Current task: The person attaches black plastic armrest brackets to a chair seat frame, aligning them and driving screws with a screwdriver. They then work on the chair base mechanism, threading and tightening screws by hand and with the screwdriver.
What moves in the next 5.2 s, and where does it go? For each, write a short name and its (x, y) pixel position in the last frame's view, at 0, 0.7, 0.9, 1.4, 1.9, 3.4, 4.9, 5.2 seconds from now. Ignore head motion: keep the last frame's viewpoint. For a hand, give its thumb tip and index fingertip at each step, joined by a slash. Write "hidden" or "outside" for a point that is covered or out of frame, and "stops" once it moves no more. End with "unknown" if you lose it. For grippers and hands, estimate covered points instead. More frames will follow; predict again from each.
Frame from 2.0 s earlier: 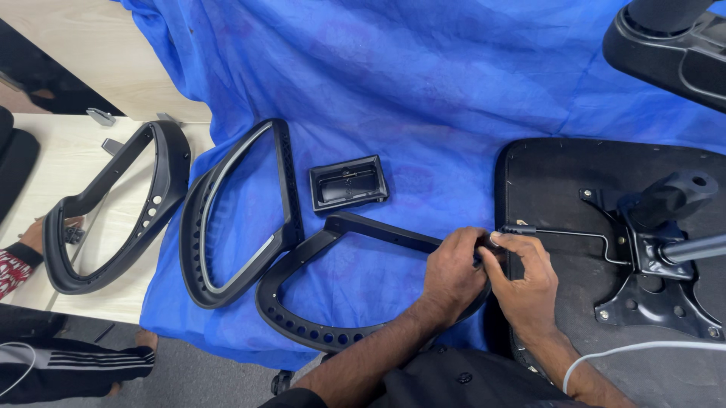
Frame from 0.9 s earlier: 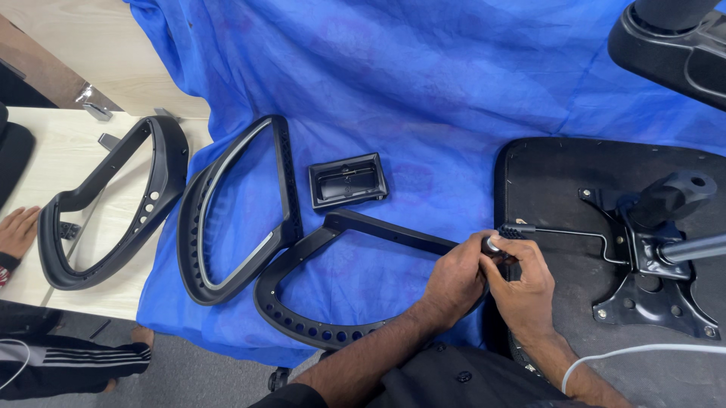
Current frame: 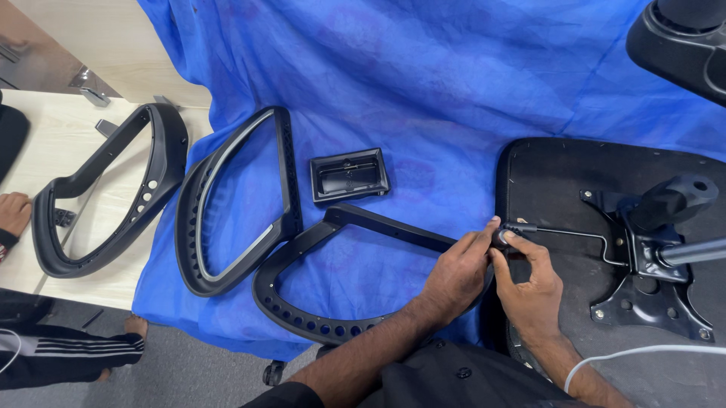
left hand: (490, 254)/(498, 218) (493, 254)/(499, 222) (496, 259)/(501, 223) (492, 254)/(498, 222) (491, 251)/(494, 211) (490, 258)/(495, 218) (491, 252)/(503, 211) (494, 252)/(506, 230)

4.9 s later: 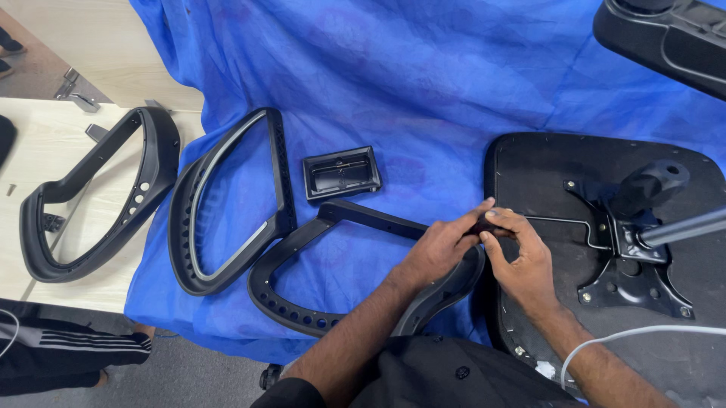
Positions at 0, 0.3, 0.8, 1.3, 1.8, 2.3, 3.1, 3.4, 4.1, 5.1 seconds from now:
red and black handled screwdriver: (483, 227) (478, 231) (481, 226) (482, 228) (484, 228) (484, 225) (484, 229) (480, 228) (476, 267) (454, 319)
left hand: (476, 239)/(486, 200) (479, 239)/(490, 219) (475, 233)/(495, 196) (475, 239)/(502, 194) (477, 240)/(505, 202) (477, 240)/(500, 204) (476, 244)/(498, 207) (464, 242)/(486, 204) (385, 304)/(380, 279) (362, 307)/(372, 301)
right hand: (484, 238)/(491, 219) (479, 236)/(491, 219) (479, 231)/(492, 216) (481, 234)/(494, 217) (481, 235)/(494, 217) (479, 232)/(494, 220) (480, 238)/(492, 222) (472, 240)/(492, 214) (452, 263)/(465, 259) (423, 292)/(477, 281)

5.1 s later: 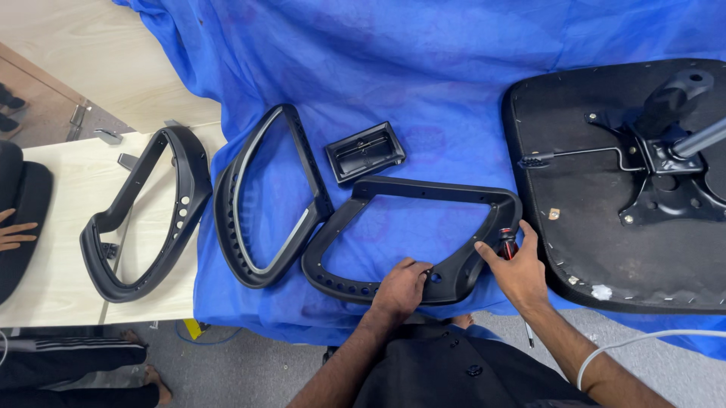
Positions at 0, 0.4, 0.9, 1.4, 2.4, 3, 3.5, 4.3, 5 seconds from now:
red and black handled screwdriver: (514, 266) (496, 281) (489, 287) (490, 286) (484, 225) (505, 232) (513, 233) (510, 240) (514, 244)
black armrest with silver trim: (270, 197) (270, 197) (270, 197) (267, 189) (315, 170) (390, 199) (401, 209) (427, 190) (452, 208)
left hand: (422, 274)/(429, 268) (349, 265)/(367, 254) (302, 226)/(313, 215) (318, 235)/(299, 218) (280, 165)/(270, 171) (302, 173)/(325, 185) (298, 192)/(331, 200) (329, 186)/(316, 183) (341, 204)/(319, 204)
right hand: (479, 248)/(526, 227) (475, 246)/(487, 263) (485, 249)/(485, 264) (484, 251)/(484, 265) (467, 216)/(481, 204) (517, 174)/(495, 204) (501, 191)/(503, 207) (500, 211)/(512, 216) (564, 186)/(544, 210)

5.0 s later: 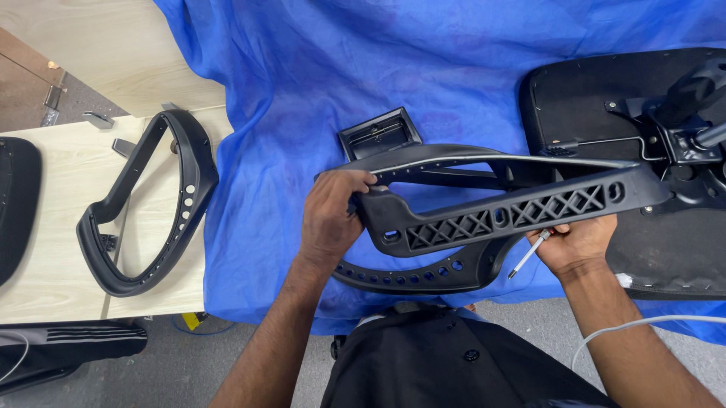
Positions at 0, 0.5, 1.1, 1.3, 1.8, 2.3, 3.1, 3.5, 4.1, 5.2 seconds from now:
red and black handled screwdriver: (544, 235) (550, 256) (549, 277) (547, 277) (551, 290) (533, 279) (529, 258) (529, 260) (444, 239) (458, 231)
black armrest with silver trim: (488, 198) (459, 211) (445, 207) (443, 206) (441, 205) (430, 199) (413, 187) (403, 184) (331, 180) (346, 174)
black perforated armrest: (431, 230) (431, 230) (431, 230) (431, 230) (431, 230) (431, 230) (431, 230) (431, 230) (353, 223) (353, 205)
left hand: (379, 192)/(360, 191) (385, 220)/(381, 224) (353, 233)/(368, 219) (348, 239)/(362, 219) (319, 231)/(310, 210) (348, 195)/(339, 207) (340, 205)/(336, 211) (330, 206)/(329, 206) (264, 202)/(264, 202) (293, 197)/(260, 181)
right hand: (598, 178)/(579, 202) (632, 215)/(564, 209) (582, 225)/(558, 241) (576, 223)/(556, 240) (584, 230)/(541, 243) (562, 224)/(530, 253) (510, 206)/(517, 230) (505, 215)/(515, 230) (422, 197)/(440, 215) (452, 187)/(458, 199)

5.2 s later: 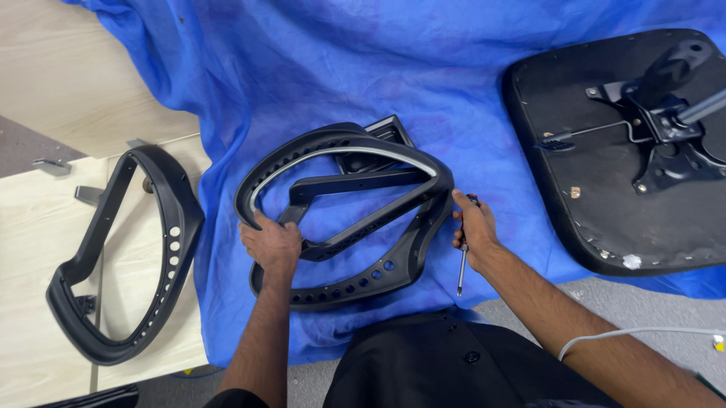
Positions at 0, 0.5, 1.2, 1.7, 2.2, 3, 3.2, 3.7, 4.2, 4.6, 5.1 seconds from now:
red and black handled screwdriver: (467, 236) (532, 209) (704, 195) (672, 200) (693, 190) (675, 185) (668, 188) (668, 190) (668, 186) (666, 182) (684, 169)
black armrest with silver trim: (340, 193) (361, 174) stops
left hand: (289, 224)/(251, 212) (376, 209)/(366, 186) (625, 224)/(623, 218) (628, 230)/(633, 227) (645, 224)/(641, 220) (629, 223)/(623, 221) (633, 223)/(625, 215) (626, 226)/(618, 219) (629, 225)/(621, 216) (645, 222)/(624, 205) (685, 186)/(671, 146)
right hand: (455, 193)/(461, 204) (526, 188)/(531, 177) (694, 206)/(694, 167) (695, 206)/(689, 172) (722, 194)/outside (697, 185)/(721, 148) (684, 183)/(701, 152) (687, 186)/(704, 156) (683, 188)/(706, 153) (692, 183)/(698, 144) (702, 173)/(702, 137)

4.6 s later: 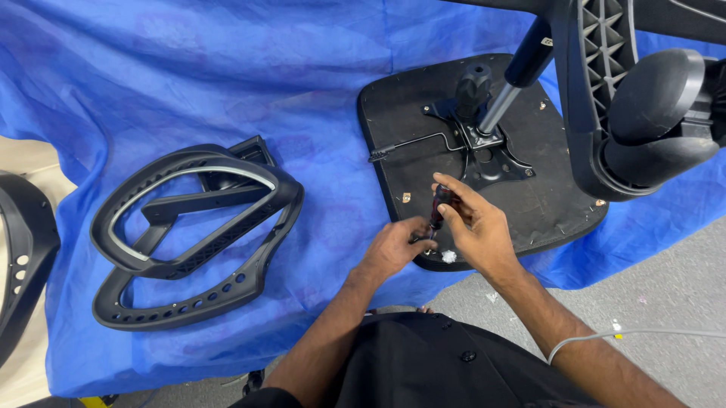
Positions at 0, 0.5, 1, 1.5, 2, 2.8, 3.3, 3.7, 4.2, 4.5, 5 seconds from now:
red and black handled screwdriver: (439, 210) (447, 198) (444, 197) (446, 199) (445, 201) (451, 200) (452, 198) (454, 199) (453, 201) (450, 205) (448, 207)
left hand: (437, 245)/(429, 230) (452, 212)/(446, 177) (453, 211)/(442, 186) (455, 210)/(443, 181) (455, 216)/(446, 180) (455, 214)/(452, 168) (454, 211)/(451, 172) (456, 214)/(452, 177) (457, 216)/(450, 185) (455, 217)/(446, 193) (452, 218)/(443, 196)
right hand: (441, 211)/(439, 177) (453, 202)/(450, 170) (449, 201)/(450, 172) (451, 200)/(451, 175) (443, 205)/(448, 179) (449, 204)/(450, 179) (455, 204)/(456, 179) (455, 208)/(461, 180) (456, 210)/(459, 184) (447, 212)/(456, 190) (445, 214)/(450, 192)

